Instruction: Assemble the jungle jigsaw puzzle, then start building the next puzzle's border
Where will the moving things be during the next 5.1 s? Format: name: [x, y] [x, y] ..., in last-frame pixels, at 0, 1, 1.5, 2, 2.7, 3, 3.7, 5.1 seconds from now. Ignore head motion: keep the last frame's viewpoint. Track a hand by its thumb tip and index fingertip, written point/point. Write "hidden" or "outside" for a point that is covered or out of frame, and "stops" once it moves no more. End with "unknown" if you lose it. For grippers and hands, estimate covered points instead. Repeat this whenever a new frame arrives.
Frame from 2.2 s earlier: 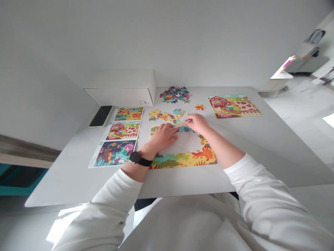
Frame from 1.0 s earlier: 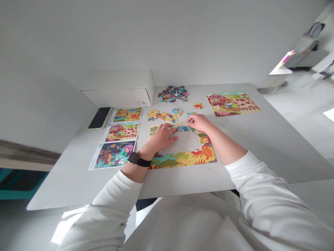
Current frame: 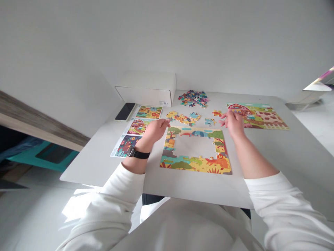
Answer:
orange lion puzzle piece: [218, 114] [218, 114] [218, 114] [218, 114] [220, 113] [226, 121] [217, 147] [211, 155]
left hand: [168, 120]/[169, 128] [176, 130]/[176, 135] [177, 130]/[177, 134] [176, 130]/[176, 133] [176, 130]/[176, 133] [178, 131]/[178, 132] [205, 146]/[207, 140] [204, 161]/[209, 157]
right hand: [229, 107]/[220, 117] [211, 126]/[213, 121] [214, 116]/[217, 115] [221, 116]/[219, 109] [221, 114]/[221, 111] [226, 120]/[232, 117] [219, 145]/[222, 141] [216, 148]/[217, 147]

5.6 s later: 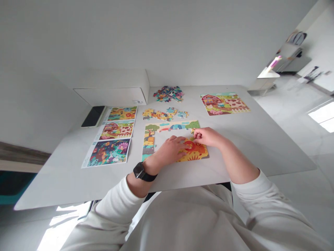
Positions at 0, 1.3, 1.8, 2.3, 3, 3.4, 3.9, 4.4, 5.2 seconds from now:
light blue and yellow puzzle piece: [183, 114] [183, 114] [182, 115] [181, 118] [167, 127] [167, 127] [167, 128] [183, 112] [172, 134]
left hand: [185, 153]/[189, 149] [150, 121]/[151, 135] [148, 120]/[154, 131] [155, 124]/[158, 131] [166, 131]/[163, 137] [164, 129]/[162, 136] [169, 132]/[163, 140] [163, 129]/[162, 133] [168, 134]/[165, 139]
right hand: [194, 142]/[195, 140] [199, 112]/[198, 110] [183, 119]/[185, 114] [181, 113]/[182, 109] [171, 122]/[173, 124] [170, 127]/[173, 129] [171, 125]/[175, 128] [186, 106]/[189, 110] [173, 123]/[176, 126]

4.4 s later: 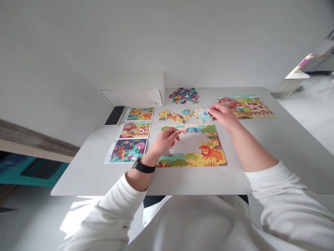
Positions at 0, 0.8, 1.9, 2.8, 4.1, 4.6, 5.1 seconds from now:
light blue and yellow puzzle piece: [202, 115] [189, 137] [210, 135] [204, 136] stops
left hand: [181, 131]/[179, 135] [184, 137]/[181, 141] [187, 142]/[185, 144] stops
right hand: [205, 109]/[207, 113] [190, 125]/[193, 129] [207, 130]/[207, 127] [202, 131]/[202, 128] [204, 132]/[201, 130] [207, 137]/[205, 133] [207, 139]/[206, 136]

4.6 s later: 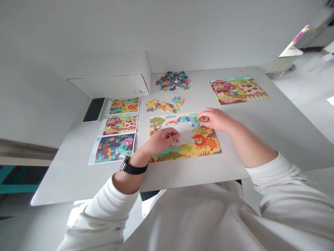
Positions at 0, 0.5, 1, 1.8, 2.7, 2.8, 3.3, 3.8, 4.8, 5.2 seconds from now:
blue elephant puzzle piece: [177, 100] [177, 100] [177, 100] [177, 100] [178, 100] [181, 100] [200, 123] [189, 135] [182, 125] [183, 125]
left hand: [180, 137]/[179, 138] [180, 136]/[179, 138] [161, 120]/[160, 122] [155, 120]/[159, 124] [161, 123]/[163, 127] [161, 123]/[163, 127] [171, 126]/[171, 129] [185, 134]/[183, 139] [180, 126]/[176, 124] [179, 127]/[176, 122]
right hand: [200, 125]/[197, 121] [200, 127]/[199, 125] [195, 127]/[193, 126] [196, 114]/[194, 113] [180, 100]/[185, 98] [182, 98]/[188, 97] [201, 113]/[202, 110] [186, 124]/[186, 121] [187, 134]/[189, 130] [189, 135]/[185, 122]

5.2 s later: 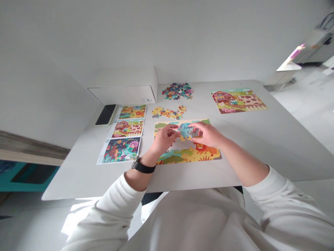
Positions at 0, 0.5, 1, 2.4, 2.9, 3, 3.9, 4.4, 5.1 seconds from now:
left hand: [182, 133]/[179, 128] [182, 138]/[181, 128] [185, 137]/[184, 129] [183, 136]/[185, 130] [184, 136]/[184, 129] [184, 136]/[184, 130] [160, 125]/[159, 121] [154, 120]/[154, 117] [151, 118]/[151, 120]
right hand: [190, 140]/[187, 128] [193, 138]/[190, 126] [200, 131]/[195, 129] [194, 136]/[191, 130] [193, 136]/[191, 130] [193, 136]/[190, 130] [194, 133]/[192, 132] stops

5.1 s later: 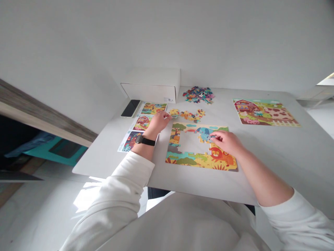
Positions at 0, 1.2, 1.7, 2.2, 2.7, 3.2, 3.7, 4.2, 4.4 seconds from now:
yellow, teal and grey puzzle piece: [175, 116] [178, 120] [179, 120] [191, 130] [194, 136] [186, 140] [184, 144] [182, 146] [182, 146]
left hand: [170, 117]/[170, 119] [175, 119]/[172, 114] [175, 120]/[174, 113] [188, 124]/[182, 122] [193, 130]/[186, 126] [184, 136]/[182, 131] [179, 143]/[183, 138] [178, 149]/[179, 142] [180, 150]/[181, 142]
right hand: [211, 138]/[209, 138] [212, 139]/[209, 138] [212, 139]/[209, 138] [208, 136]/[204, 125] [202, 141]/[196, 132] [194, 146]/[190, 143] [191, 151]/[187, 148] stops

